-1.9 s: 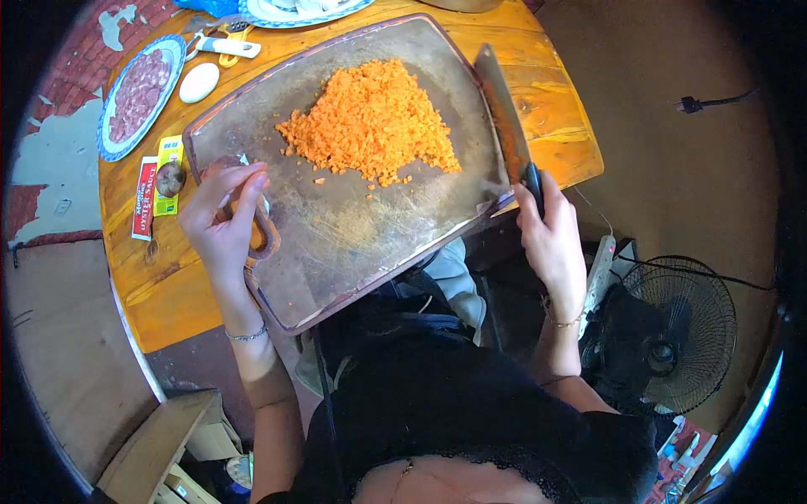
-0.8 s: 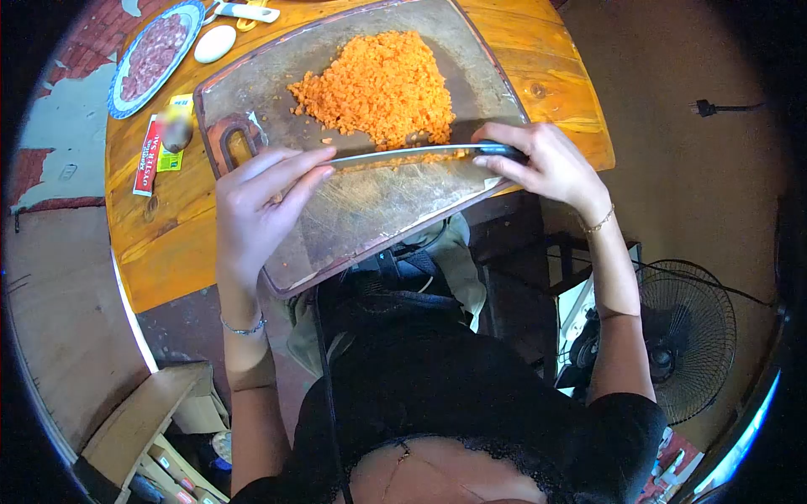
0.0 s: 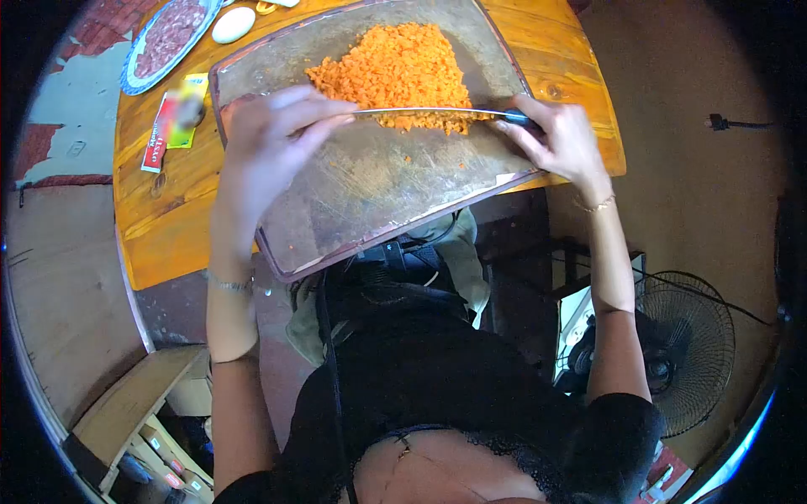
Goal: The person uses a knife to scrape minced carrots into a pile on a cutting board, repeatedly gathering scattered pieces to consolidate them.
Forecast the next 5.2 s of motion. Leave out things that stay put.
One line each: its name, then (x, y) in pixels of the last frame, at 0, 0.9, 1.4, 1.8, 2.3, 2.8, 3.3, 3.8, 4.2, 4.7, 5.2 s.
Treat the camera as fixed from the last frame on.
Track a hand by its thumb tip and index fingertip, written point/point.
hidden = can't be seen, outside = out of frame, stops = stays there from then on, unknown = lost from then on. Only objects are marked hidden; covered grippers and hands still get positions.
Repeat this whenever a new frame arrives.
kitchen knife with black handle: (441, 112) (427, 12) (419, 19) (412, 18) (348, 12) (380, 7) (383, 18) (391, 21) (407, 18) (411, 31) (417, 35)
left hand: (336, 127)/(348, 108) (341, 7)/outside (326, 12)/(321, 1) (317, 17)/(313, 7) (263, 48)/(259, 38) (290, 50)/(287, 38) (296, 64)/(292, 54) (302, 45)/(299, 34) (313, 54)/(307, 44) (313, 54)/(311, 45) (303, 61)/(304, 48)
right hand: (500, 126)/(515, 116) (473, 21)/(484, 14) (466, 32)/(482, 30) (465, 25)/(482, 23) outside outside (434, 10)/outside (445, 15)/(446, 2) (470, 11)/outside (462, 35)/(468, 23) (481, 38)/(481, 15)

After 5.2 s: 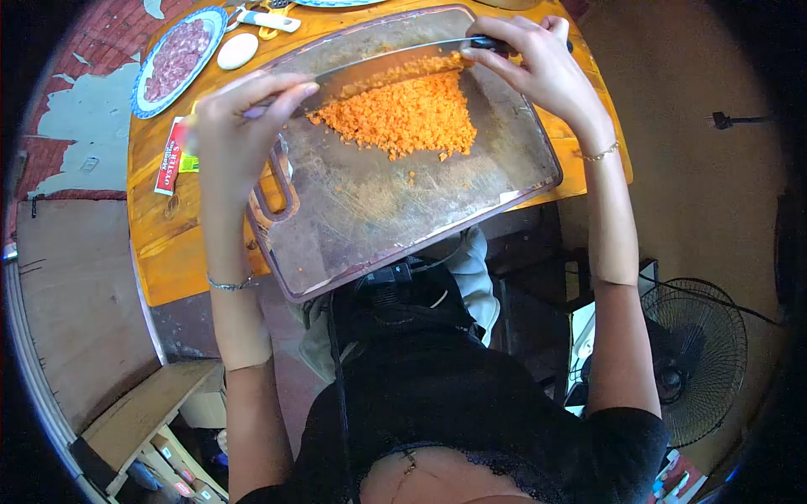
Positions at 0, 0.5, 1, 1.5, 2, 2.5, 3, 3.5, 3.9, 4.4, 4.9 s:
kitchen knife with black handle: (411, 59) (409, 71) (404, 49) (404, 57) (402, 60) (386, 14) (384, 38) (384, 41) (381, 48) (393, 44) (403, 19)
left hand: (302, 91)/(303, 78) (316, 101)/(314, 90) (307, 69)/(301, 59) (313, 78)/(310, 68) (315, 83)/(312, 73) (288, 22)/(278, 13) (292, 65)/(287, 55) (296, 74)/(291, 66) (295, 73)/(291, 65) (301, 56)/(298, 46) (320, 31)/(313, 23)
right hand: (476, 57)/(475, 33) (468, 72)/(472, 58) (464, 51)/(468, 35) (458, 58)/(460, 44) (457, 58)/(460, 46) (438, 6)/(447, 4) (441, 31)/(444, 14) (440, 35)/(441, 17) (433, 39)/(440, 28) (448, 38)/(455, 31) (453, 15)/(461, 12)

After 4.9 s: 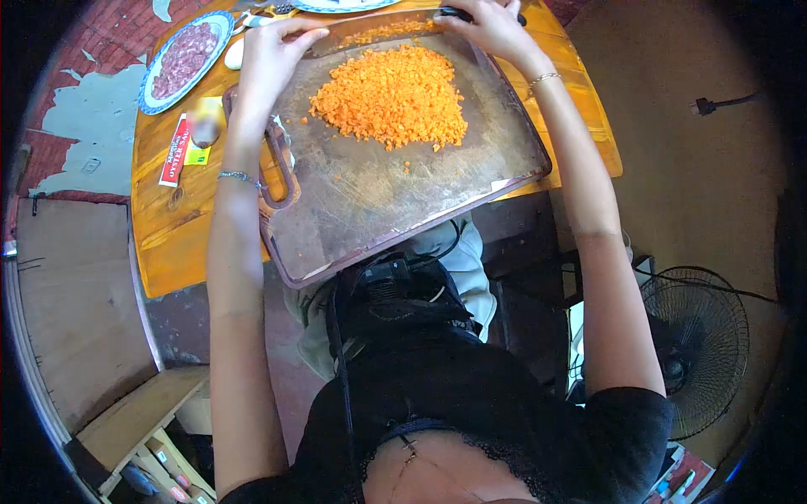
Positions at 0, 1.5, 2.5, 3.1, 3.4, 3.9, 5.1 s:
kitchen knife with black handle: (397, 23) (390, 40) (355, 42) (354, 39) (351, 47) stops
left hand: (322, 33)/(316, 26) (305, 51)/(303, 44) (281, 71)/(275, 65) (283, 78)/(278, 74) (276, 81)/(274, 74) (275, 88)/(272, 82) (266, 88)/(266, 77)
right hand: (443, 18)/(451, 15) (432, 33)/(441, 30) (400, 26)/(400, 17) (396, 23)/(399, 24) (393, 30)/(399, 26) (391, 24)/(392, 18) (393, 26)/(394, 14)

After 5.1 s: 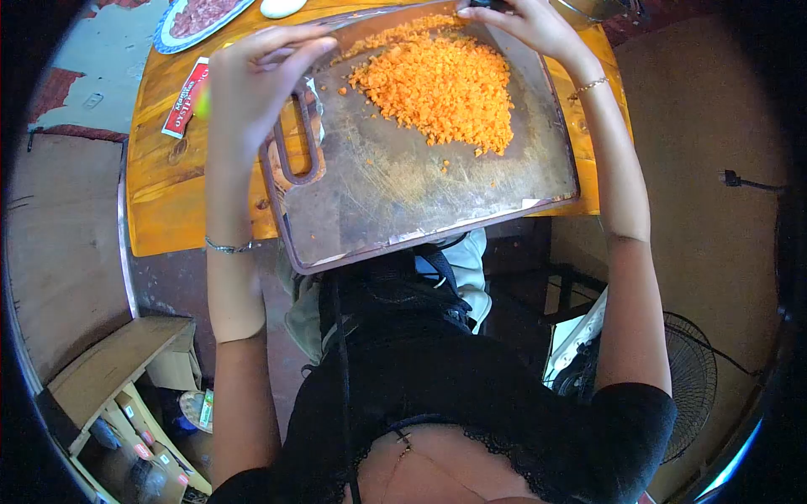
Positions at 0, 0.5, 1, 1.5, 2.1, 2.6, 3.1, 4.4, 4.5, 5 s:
kitchen knife with black handle: (416, 20) (413, 19) (410, 11) (367, 110) (436, 106) (453, 118) (446, 98) (471, 72) (467, 68) (481, 22)
left hand: (312, 46)/(314, 34) (233, 91)/(237, 79) (234, 105)/(236, 91) (244, 104)/(249, 91) (243, 108)/(242, 88) (337, 91)/(344, 67) (343, 56)/(356, 42) (376, 38)/(384, 24) (371, 38)/(377, 25) outside
right hand: (467, 14)/(468, 1) (462, 14)/(463, 6) (471, 5)/outside (405, 158)/(418, 148) (498, 156)/(503, 139) (515, 150)/(515, 127) (501, 132)/(516, 125) (512, 94)/(520, 91) (516, 91)/(527, 92) (530, 10)/(563, 53)

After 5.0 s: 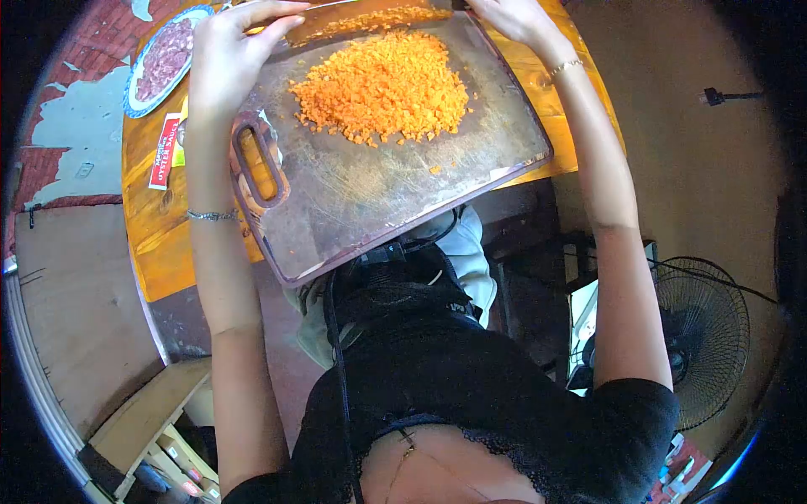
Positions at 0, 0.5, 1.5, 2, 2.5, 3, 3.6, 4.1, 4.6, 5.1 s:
kitchen knife with black handle: (393, 11) (371, 14) (395, 27) (408, 18) (403, 30) (396, 34) (409, 10) (407, 25) stops
left hand: (289, 22)/(292, 8) (283, 34)/(282, 23) (299, 41)/(298, 29) (306, 29)/(303, 18) (305, 39)/(304, 28) (304, 50)/(303, 37) (320, 16)/(319, 7) (310, 29)/(306, 20) (301, 35)/(299, 25) (301, 34)/(300, 24)
right hand: outside/(492, 14) outside/(450, 3) (436, 5)/(467, 18) outside/(498, 13) (446, 8)/(488, 28) (440, 5)/(468, 19) outside/(482, 13) outside/(472, 23) (442, 11)/(458, 18) (445, 4)/(472, 23)

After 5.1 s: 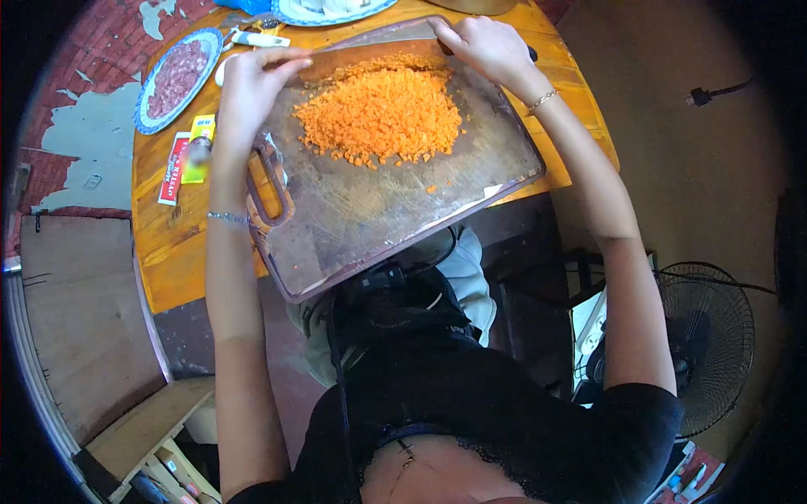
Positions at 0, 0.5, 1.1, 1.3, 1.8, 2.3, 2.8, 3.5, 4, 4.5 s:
kitchen knife with black handle: (396, 54) (419, 44) (379, 42) (338, 51) (346, 51) (362, 62) (376, 30) (420, 14) (425, 25) (409, 47)
left hand: (304, 61)/(302, 51) (333, 42)/(331, 33) (284, 59)/(282, 47) (257, 86)/(255, 77) (266, 101)/(264, 89) (278, 91)/(277, 81) (248, 107)/(245, 96) (242, 155)/(226, 130) (252, 153)/(238, 135) (256, 152)/(244, 137)
right hand: (436, 30)/(462, 47) (455, 26)/(481, 45) (418, 17)/(442, 32) (370, 18)/(392, 30) (378, 10)/(414, 17) (396, 29)/(424, 38) (420, 18)/(437, 17) (463, 2)/(488, 22) (465, 12)/(490, 33) (442, 18)/(465, 35)

